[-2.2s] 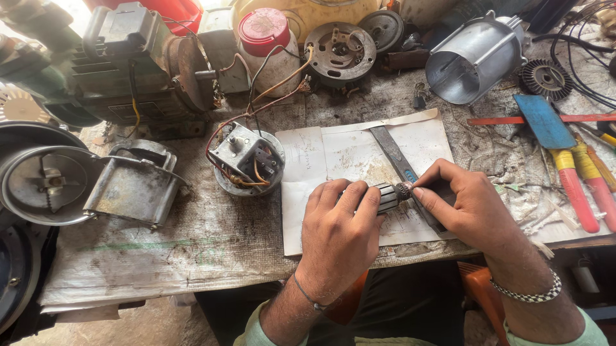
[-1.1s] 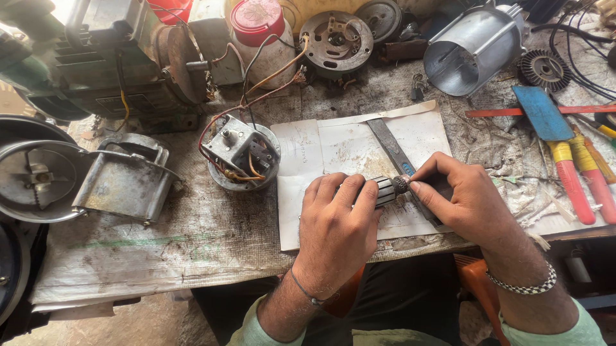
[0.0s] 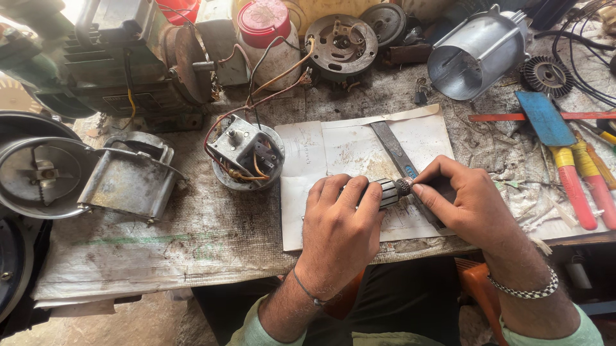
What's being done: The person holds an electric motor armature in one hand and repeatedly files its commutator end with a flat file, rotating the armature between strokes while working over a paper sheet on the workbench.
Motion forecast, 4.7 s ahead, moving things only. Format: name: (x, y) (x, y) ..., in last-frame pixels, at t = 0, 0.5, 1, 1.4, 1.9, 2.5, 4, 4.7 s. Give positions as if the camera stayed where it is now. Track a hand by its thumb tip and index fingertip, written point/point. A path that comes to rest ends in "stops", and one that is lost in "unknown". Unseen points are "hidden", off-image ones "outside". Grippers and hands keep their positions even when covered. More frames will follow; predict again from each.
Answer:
right hand: (418, 192)/(420, 187) (420, 186)/(422, 181) (422, 189)/(424, 185) (426, 181)/(430, 177) (423, 186)/(427, 186) (423, 183)/(426, 179) (427, 186)/(430, 182) (424, 190)/(426, 186)

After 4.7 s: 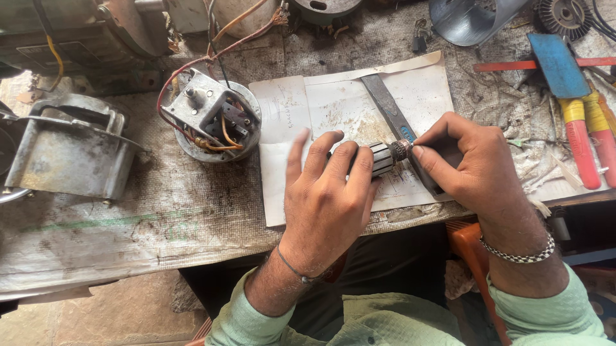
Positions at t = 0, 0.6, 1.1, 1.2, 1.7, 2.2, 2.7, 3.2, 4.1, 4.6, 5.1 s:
left hand: (373, 185)/(365, 151) (374, 183)/(367, 148) (372, 179)/(370, 158) (369, 175)/(370, 162) (368, 176)/(371, 164) (371, 174)/(371, 165) (368, 174)/(370, 166) (367, 178)/(372, 169) (367, 177)/(371, 170) (369, 176)/(371, 168) (362, 174)/(365, 148)

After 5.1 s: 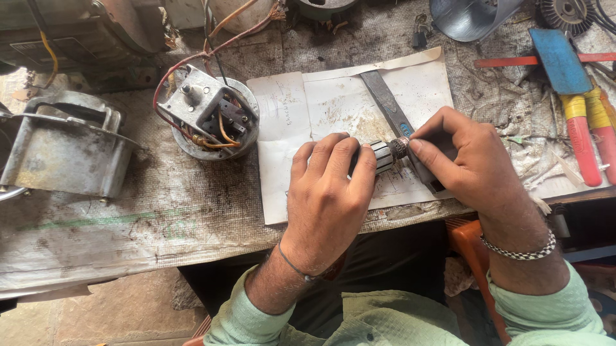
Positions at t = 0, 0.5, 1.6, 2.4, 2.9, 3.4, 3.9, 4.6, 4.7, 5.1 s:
left hand: (362, 171)/(364, 145) (368, 175)/(366, 146) (374, 180)/(370, 149) (375, 180)/(369, 146) (376, 176)/(370, 151) (372, 173)/(369, 155) (370, 172)/(371, 162) (377, 181)/(368, 146) (376, 181)/(369, 146) (378, 179)/(366, 142)

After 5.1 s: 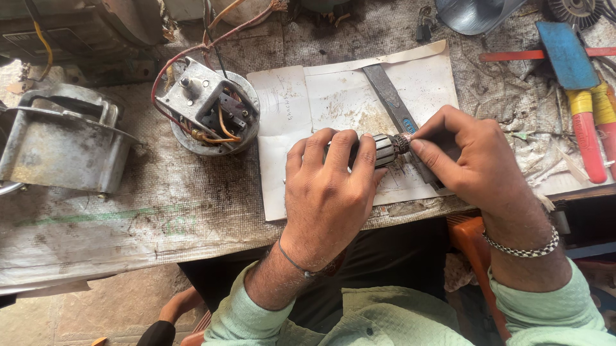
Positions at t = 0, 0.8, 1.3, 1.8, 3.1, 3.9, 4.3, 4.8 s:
left hand: (380, 175)/(368, 138) (370, 173)/(365, 139) (375, 176)/(369, 139) (376, 177)/(368, 139) (373, 178)/(368, 139) (375, 176)/(369, 139) (378, 173)/(369, 139) (368, 172)/(371, 139)
right hand: (416, 146)/(418, 140) (419, 140)/(421, 136) (415, 145)/(419, 139) (420, 136)/(424, 133) (418, 145)/(420, 140) (421, 134)/(426, 131) (416, 144)/(418, 140) (421, 134)/(423, 131)

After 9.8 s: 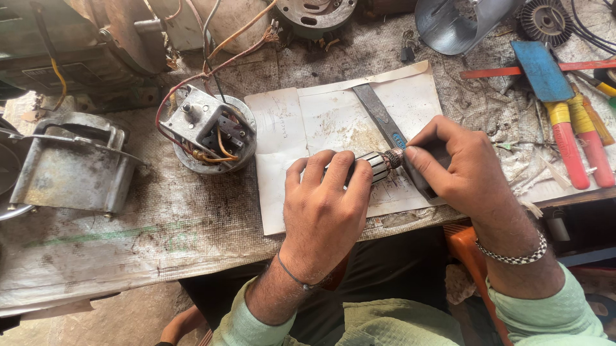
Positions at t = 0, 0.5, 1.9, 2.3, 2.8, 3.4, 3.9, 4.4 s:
left hand: (363, 183)/(363, 164) (358, 183)/(360, 157) (369, 185)/(367, 176) (370, 186)/(368, 177) (369, 186)/(369, 178) (369, 188)/(360, 155) (367, 190)/(360, 156) (366, 190)/(362, 161)

